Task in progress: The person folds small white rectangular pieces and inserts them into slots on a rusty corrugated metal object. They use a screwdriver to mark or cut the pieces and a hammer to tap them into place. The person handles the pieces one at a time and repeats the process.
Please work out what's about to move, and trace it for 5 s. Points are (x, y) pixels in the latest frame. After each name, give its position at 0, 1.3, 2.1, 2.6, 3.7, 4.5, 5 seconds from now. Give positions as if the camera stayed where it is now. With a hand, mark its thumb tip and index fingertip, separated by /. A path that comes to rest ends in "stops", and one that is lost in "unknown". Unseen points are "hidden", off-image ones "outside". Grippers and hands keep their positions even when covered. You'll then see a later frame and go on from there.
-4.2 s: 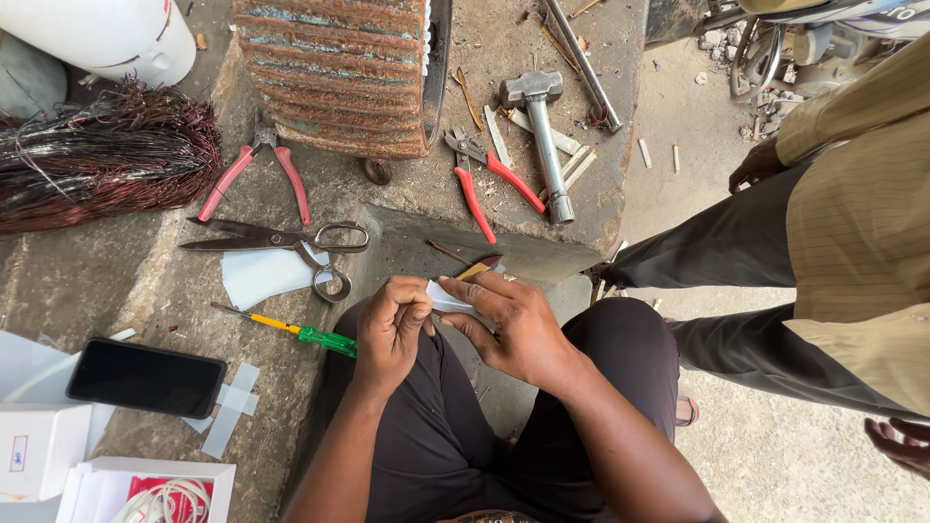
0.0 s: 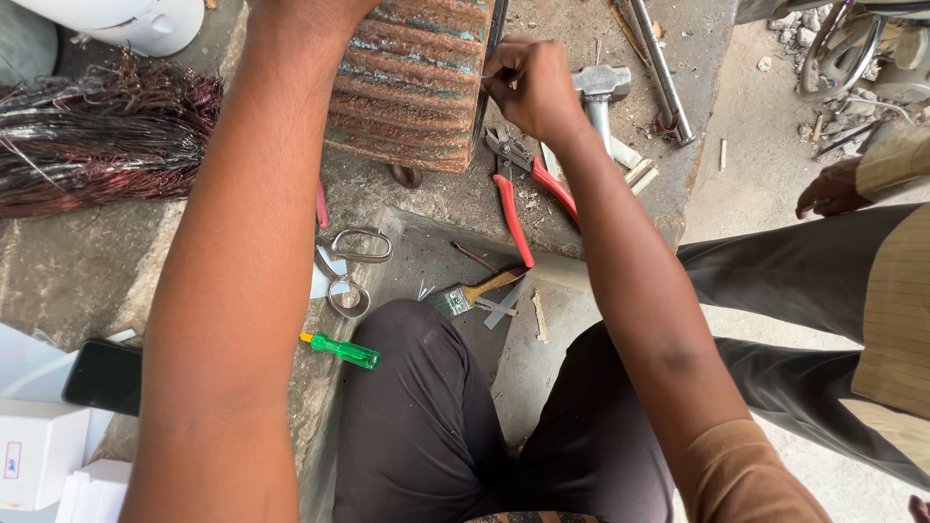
right hand: (490, 82)/(486, 77) (476, 73)/(477, 60) (470, 76)/(474, 66) (474, 84)/(477, 75) (475, 87)/(476, 77) (476, 85)/(474, 67) (485, 87)/(486, 86)

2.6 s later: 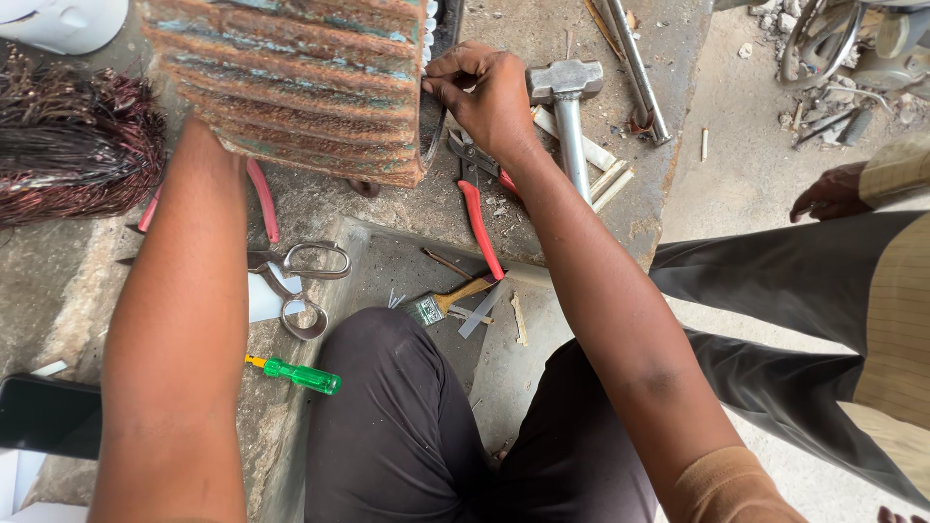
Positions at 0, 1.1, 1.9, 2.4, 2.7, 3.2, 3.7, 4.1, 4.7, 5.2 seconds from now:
white rectangular insulation piece: (264, 296) (264, 296) (264, 296) (264, 296) (264, 296) (264, 296) (264, 296) (266, 298) (294, 271) (321, 299)
left hand: (275, 2)/outside (270, 18)/(271, 8) (274, 29)/(275, 18) (273, 25)/(276, 16) (265, 24)/(268, 15) (232, 319)/(180, 282) (256, 334)/(196, 290) (234, 336)/(182, 316) (232, 310)/(187, 287) (245, 323)/(239, 287)
right hand: (430, 85)/(432, 75) (431, 88)/(432, 77) (432, 87)/(428, 67) (441, 88)/(443, 86) (449, 80)/(445, 76) (407, 156)/(435, 160) (278, 333)/(240, 309) (290, 289)/(266, 278) (275, 290)/(273, 273) (265, 285)/(256, 268)

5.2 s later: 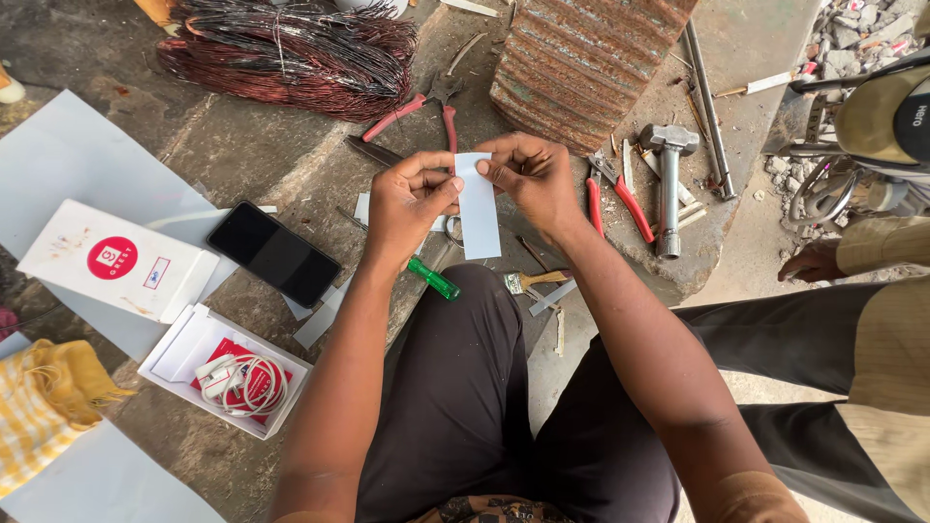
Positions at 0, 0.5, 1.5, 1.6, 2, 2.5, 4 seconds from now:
white rectangular insulation piece: (478, 205) (496, 214) (501, 217) (499, 213) stops
left hand: (462, 181)/(461, 160) (477, 166)/(481, 153) (486, 171)/(481, 161) (485, 170)/(480, 161) (484, 176)/(478, 157) (483, 172)/(478, 163) (492, 176)/(488, 163)
right hand: (478, 165)/(476, 152) (495, 171)/(492, 164) (501, 174)/(500, 162) (502, 176)/(500, 157) (502, 167)/(499, 161) (501, 181)/(498, 167) (506, 184)/(506, 168)

